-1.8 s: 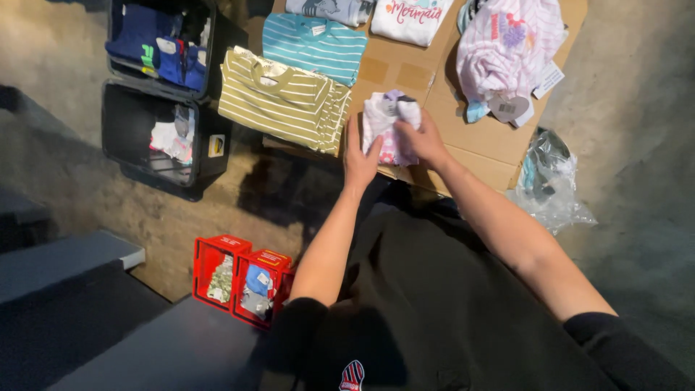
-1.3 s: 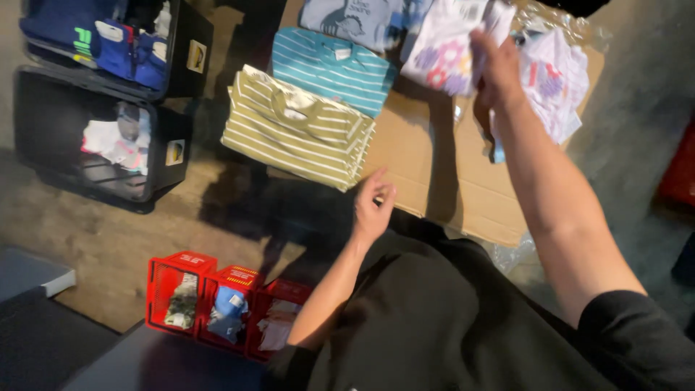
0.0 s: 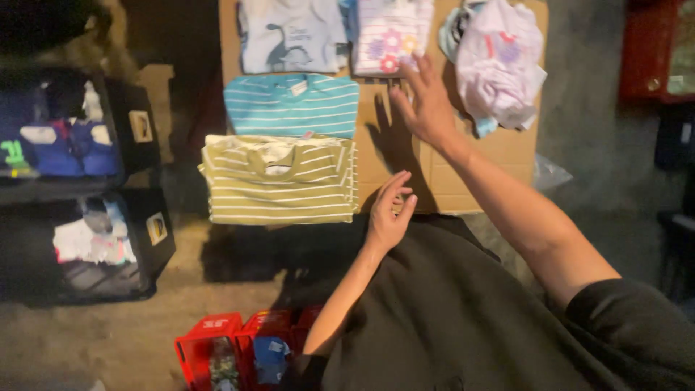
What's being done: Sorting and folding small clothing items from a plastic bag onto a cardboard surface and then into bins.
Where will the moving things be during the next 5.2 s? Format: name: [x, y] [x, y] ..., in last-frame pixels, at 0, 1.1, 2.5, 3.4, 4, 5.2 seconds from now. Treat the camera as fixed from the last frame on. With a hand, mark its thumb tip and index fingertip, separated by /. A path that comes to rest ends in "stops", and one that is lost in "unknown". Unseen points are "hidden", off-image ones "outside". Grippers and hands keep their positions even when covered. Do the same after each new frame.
pink striped floral baby garment with lilac piece: [500, 63] [436, 151] [427, 155] [516, 92] [453, 141] [454, 146]
left hand: [413, 200]/[407, 177] [439, 197]/[427, 170] [410, 206]/[401, 168] [491, 175]/[504, 164] [445, 215]/[429, 214] [422, 198]/[418, 185]
right hand: [393, 93]/[401, 64] [511, 205]/[501, 198] [505, 169]/[514, 152] outside [531, 201]/[520, 188] [546, 182]/[540, 171]

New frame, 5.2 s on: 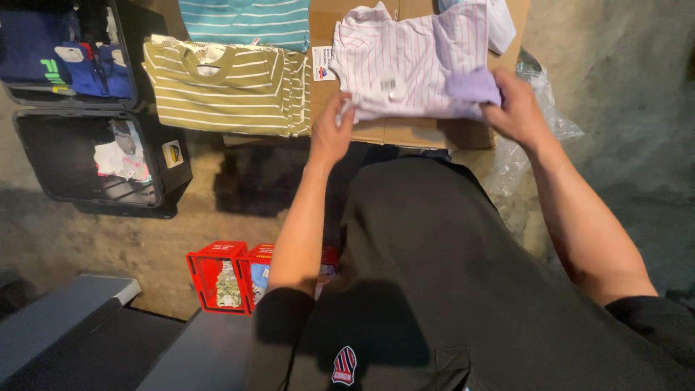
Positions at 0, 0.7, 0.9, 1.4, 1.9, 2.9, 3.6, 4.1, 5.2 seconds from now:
pink striped floral baby garment with lilac piece: [413, 65] [407, 60] [408, 60] [410, 62] [411, 64] [413, 91] [414, 90] [419, 92] [414, 109]
left hand: [351, 111]/[348, 96] [348, 112]/[355, 103] [348, 111]/[355, 96] [349, 110]/[354, 96] [349, 109]/[354, 96] [360, 115]/[353, 104] [355, 98]/[354, 91] [364, 56]/[366, 46] [417, 110]/[416, 88]
right hand: [491, 104]/[486, 90] [442, 85]/[438, 67] [450, 86]/[436, 73] [463, 85]/[454, 71] [439, 79]/[436, 71] [439, 112]/[434, 95] [469, 89]/[470, 73] [501, 70]/[500, 62] [484, 93]/[498, 78]

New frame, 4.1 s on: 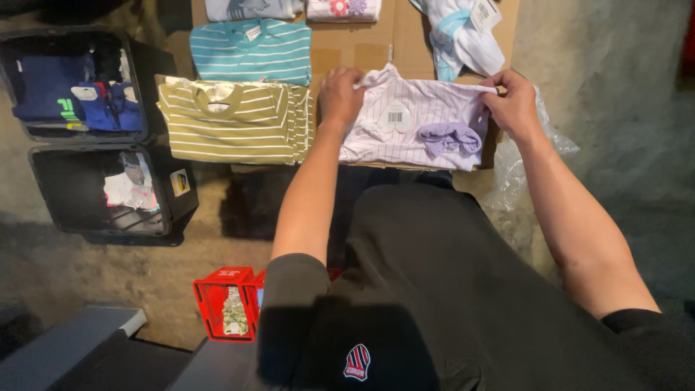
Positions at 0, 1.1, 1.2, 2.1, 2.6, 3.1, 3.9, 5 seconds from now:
pink striped floral baby garment with lilac piece: [413, 119] [409, 135] [410, 134] [367, 134] [354, 140] [342, 137] [400, 126] [416, 120]
left hand: [360, 89]/[361, 81] [412, 137]/[409, 117] [442, 157]/[447, 130] [390, 155]/[388, 144] [357, 153]/[361, 167] [325, 156]/[311, 153] [354, 160]/[331, 136] [389, 120]/[375, 111]
right hand: [488, 97]/[486, 90] [474, 118]/[486, 104] [475, 119]/[484, 113] [384, 115]/[392, 108] [363, 123]/[366, 117] [339, 164]/[329, 130] [404, 119]/[409, 113] [436, 93]/[439, 92]

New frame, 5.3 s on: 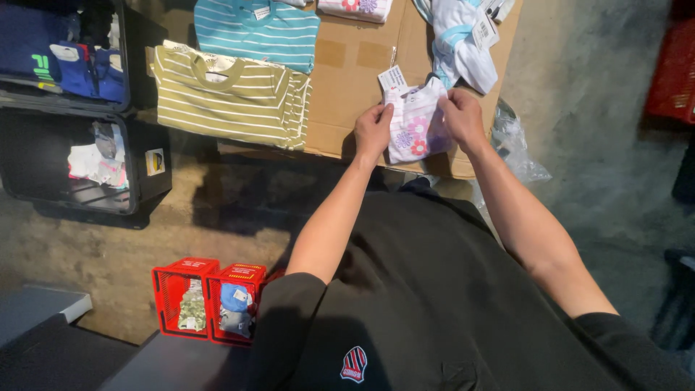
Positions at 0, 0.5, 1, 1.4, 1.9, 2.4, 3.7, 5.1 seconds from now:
left hand: [392, 107]/[390, 108] [396, 116]/[388, 103] [394, 125]/[399, 112] [402, 115]/[402, 108] [405, 117]/[406, 104] [409, 121]/[409, 109] [398, 116]/[400, 106] [424, 124]/[433, 101]
right hand: [442, 99]/[440, 102] [412, 83]/[427, 65] [412, 96]/[396, 76] [414, 84]/[413, 79] [418, 95]/[417, 86] [414, 93]/[416, 88] [427, 104]/[427, 96] [443, 115]/[441, 112]

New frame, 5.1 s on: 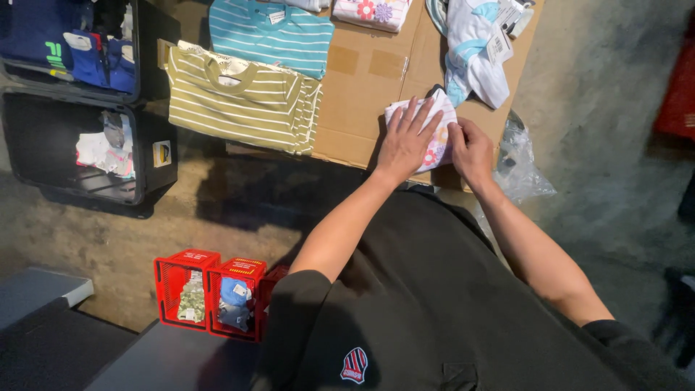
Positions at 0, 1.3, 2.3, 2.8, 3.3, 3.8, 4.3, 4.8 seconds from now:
pink striped floral baby garment with lilac piece: [424, 133] [414, 133] [394, 12] outside outside outside outside outside
left hand: [433, 133]/[443, 111] [407, 142]/[385, 132] [333, 120]/[324, 95] [324, 138]/[322, 119] [324, 137]/[327, 118] [329, 140]/[333, 122] [336, 139]/[341, 117] [371, 138]/[377, 120]
right hand: [452, 126]/[450, 123] [405, 130]/[422, 126] [392, 7]/[393, 1] outside outside outside outside [476, 76]/[505, 73]

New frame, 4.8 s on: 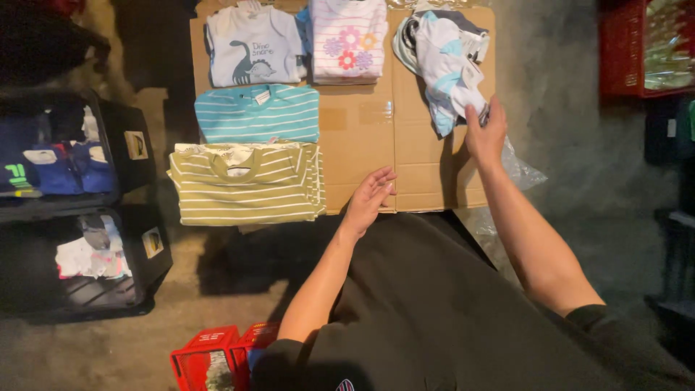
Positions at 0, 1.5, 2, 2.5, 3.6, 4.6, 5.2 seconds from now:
white baby shirt with light blue trim: [450, 71] [397, 163] [406, 163] [417, 159] [399, 150] [407, 149] [412, 160]
left hand: [389, 187]/[388, 168] [382, 164]/[375, 170] [406, 163]/[410, 151] [394, 174]/[381, 161] [425, 199]/[420, 181] [399, 196]/[397, 197] [386, 219]/[390, 217]
right hand: [466, 107]/[489, 98] [459, 205]/[452, 190] [426, 197]/[431, 157] [477, 138]/[470, 141] [443, 170]/[449, 149] [468, 199]/[463, 183] [495, 198]/[481, 186]

